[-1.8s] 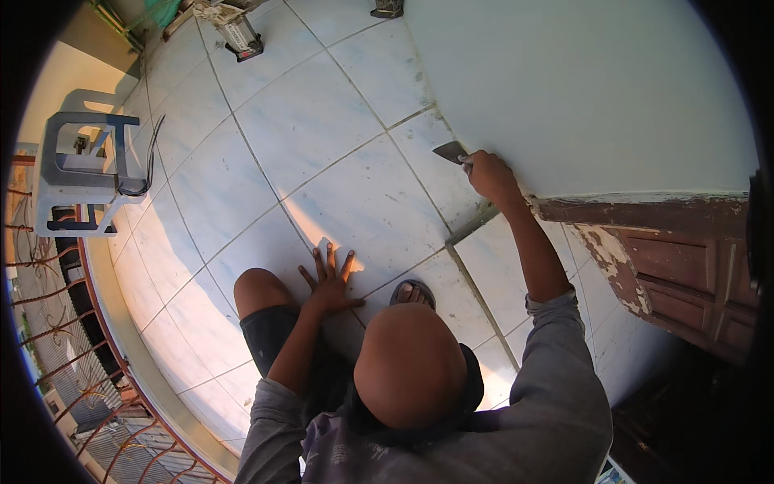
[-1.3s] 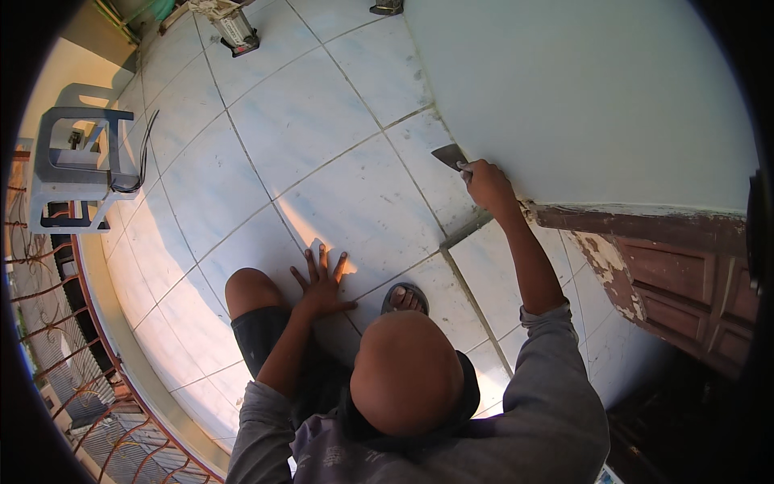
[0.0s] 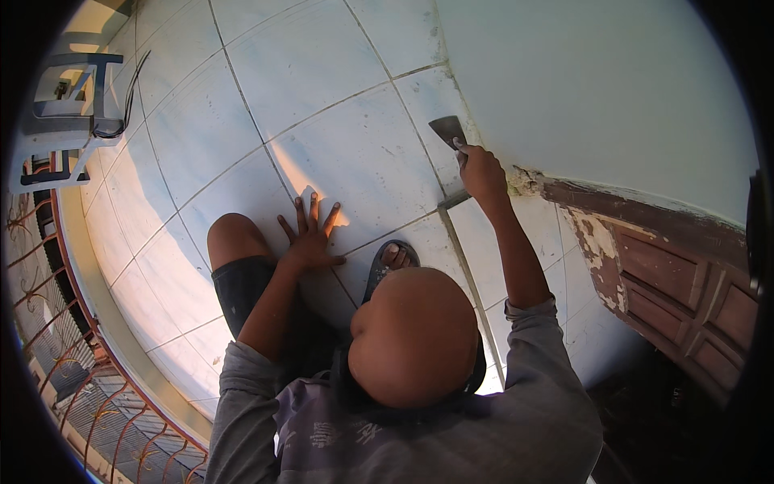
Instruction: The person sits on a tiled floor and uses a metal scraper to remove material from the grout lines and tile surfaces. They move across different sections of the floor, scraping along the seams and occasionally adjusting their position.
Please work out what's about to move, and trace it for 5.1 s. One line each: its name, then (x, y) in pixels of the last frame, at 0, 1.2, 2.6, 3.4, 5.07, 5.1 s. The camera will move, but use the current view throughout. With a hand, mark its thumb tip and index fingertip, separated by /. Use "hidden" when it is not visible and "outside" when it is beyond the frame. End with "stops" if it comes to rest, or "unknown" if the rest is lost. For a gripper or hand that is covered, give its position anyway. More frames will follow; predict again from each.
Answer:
metal scraper: (452, 136) (464, 189) (434, 169) (508, 288) (437, 290) (436, 290)
left hand: (347, 265)/(336, 206) (342, 265)/(333, 207) (330, 254)/(319, 199) (343, 260)/(331, 203) (345, 265)/(343, 206) (341, 255)/(333, 203)
right hand: (462, 165)/(466, 167) (468, 207)/(472, 203) (416, 191)/(434, 170) (473, 305)/(470, 303) (455, 287)/(462, 274) (450, 283)/(456, 270)

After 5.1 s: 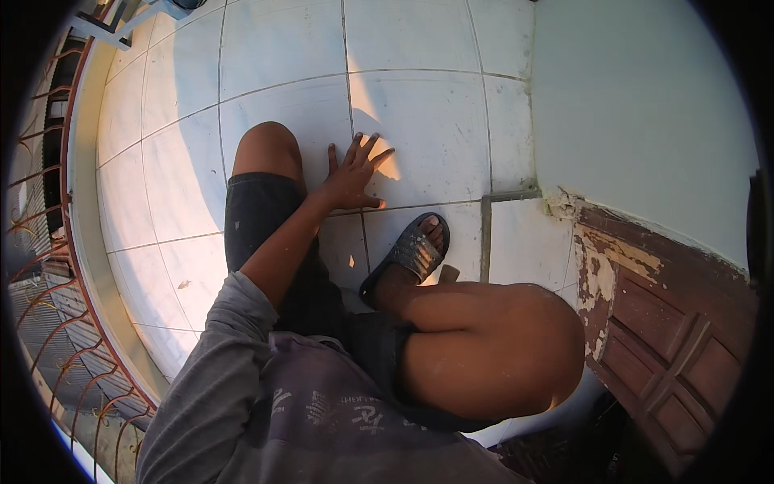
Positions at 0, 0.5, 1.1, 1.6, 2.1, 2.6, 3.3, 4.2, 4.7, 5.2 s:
metal scraper: (449, 276) (448, 212) (439, 193) (446, 197) (445, 202) (453, 206) (450, 181) (446, 163) (453, 97) (457, 118)
left hand: (373, 208)/(386, 154) (360, 155)/(350, 121) (358, 161)/(347, 123) stops
right hand: (466, 273)/(474, 263) (452, 279)/(456, 264) (436, 234)/(441, 217) (443, 233)/(448, 217) (445, 227)/(449, 211) (458, 224)/(462, 214) (454, 205)/(455, 194) (456, 176)/(455, 167) (461, 117)/(461, 112) (463, 122)/(465, 120)

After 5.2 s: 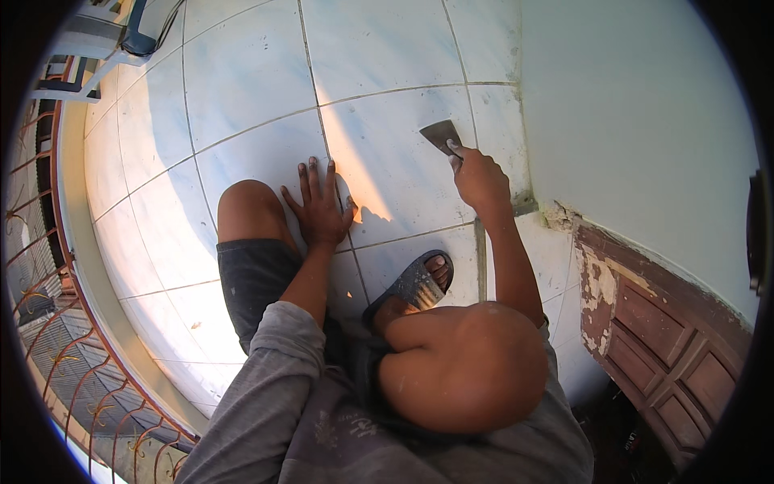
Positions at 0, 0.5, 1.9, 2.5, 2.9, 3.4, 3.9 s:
metal scraper: (445, 140) (449, 122) (370, 133) (373, 131) (361, 123) (383, 146) (368, 142)
right hand: (452, 146)/(455, 141) (460, 146)/(460, 136) (389, 165)/(390, 160) (392, 158)/(391, 146) (386, 143)/(384, 136) (395, 150)/(395, 148) (393, 163)/(390, 155)

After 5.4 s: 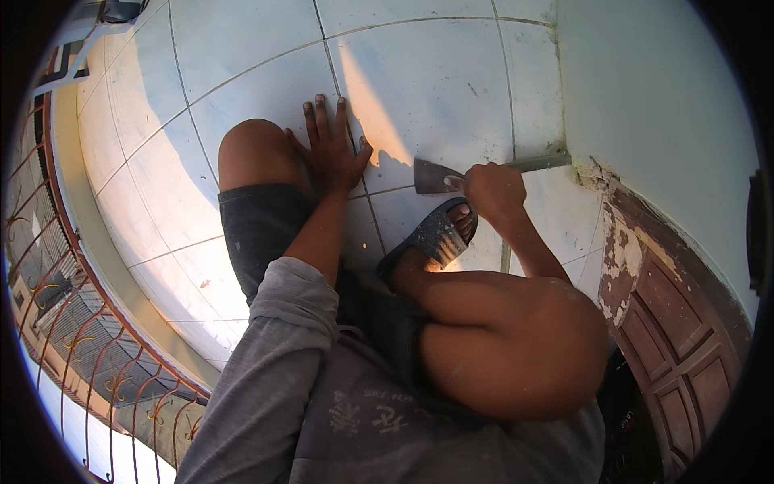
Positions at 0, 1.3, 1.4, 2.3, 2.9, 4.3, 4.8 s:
metal scraper: (440, 179) (431, 185) (390, 199) (406, 176) (492, 161) (517, 290) (437, 293)
left hand: (362, 140)/(340, 101) (361, 140)/(339, 101) (356, 142)/(334, 104) (376, 138)/(350, 101) (368, 139)/(347, 102) (308, 69)/(301, 43) (332, 114)/(332, 91)
right hand: (462, 178)/(491, 185) (444, 189)/(474, 200) (411, 199)/(442, 204) (428, 170)/(457, 183) (484, 166)/(505, 189) (517, 293)/(525, 286) (426, 296)/(454, 299)

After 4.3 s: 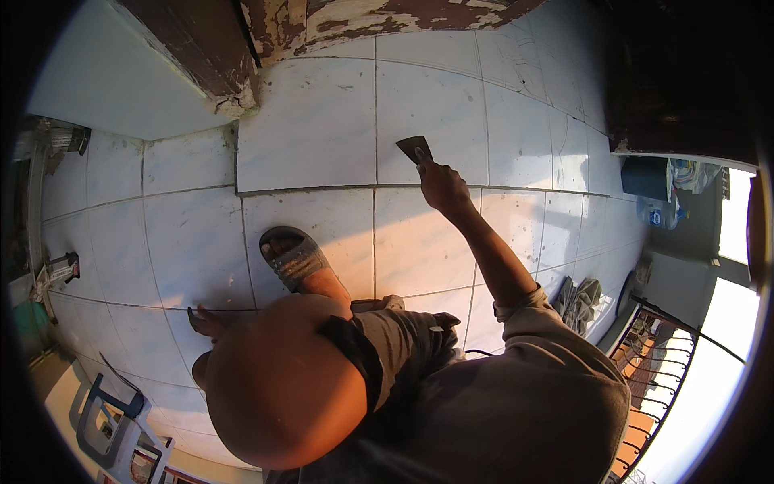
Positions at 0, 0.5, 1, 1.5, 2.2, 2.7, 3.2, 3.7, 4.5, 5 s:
metal scraper: (417, 152) (394, 251) (417, 273) (473, 341) (470, 340) (464, 352) hidden hidden (527, 277) (532, 271)
left hand: (183, 314)/(173, 310) (211, 307)/(204, 297) (308, 269)/(309, 249) (387, 332)/(389, 315) (386, 324)/(383, 310) (356, 305)/(353, 290) (337, 224)/(336, 204) (475, 268)/(470, 256) (482, 271)/(500, 249) (483, 268)/(501, 248)
right hand: (418, 155)/(419, 138) (392, 265)/(410, 232) (422, 298)/(425, 292) (451, 355)/(456, 355) (454, 355)/(455, 356) (455, 363)/(453, 367) (461, 368)/(466, 363) (489, 347)/(490, 340) (529, 285)/(527, 279) (535, 277)/(532, 275)

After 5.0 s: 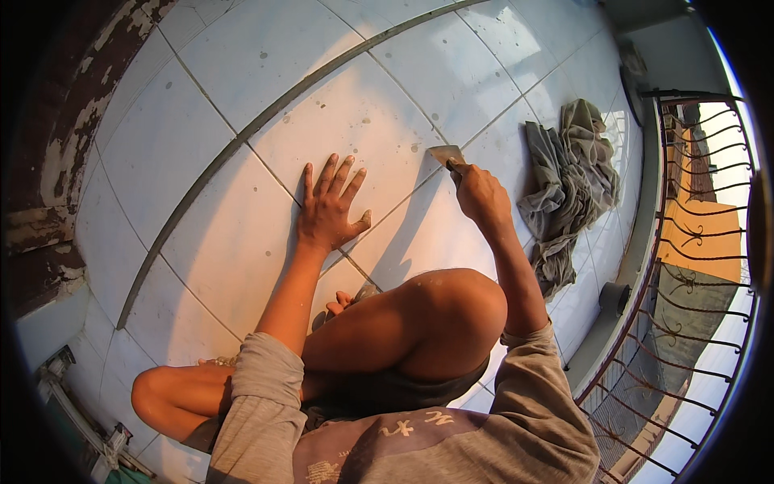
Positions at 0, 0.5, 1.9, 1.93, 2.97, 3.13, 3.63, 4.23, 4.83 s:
metal scraper: (450, 159) (451, 136) (448, 125) (445, 131) (440, 122) (441, 123) (423, 96) (398, 62) (394, 60)
right hand: (458, 163)/(458, 162) (462, 145)/(460, 145) (461, 141)/(456, 144) (459, 145)/(454, 148) (454, 136)/(449, 134) (457, 130)/(453, 131) (437, 102)/(436, 102) (417, 70)/(416, 70) (413, 63)/(412, 63)

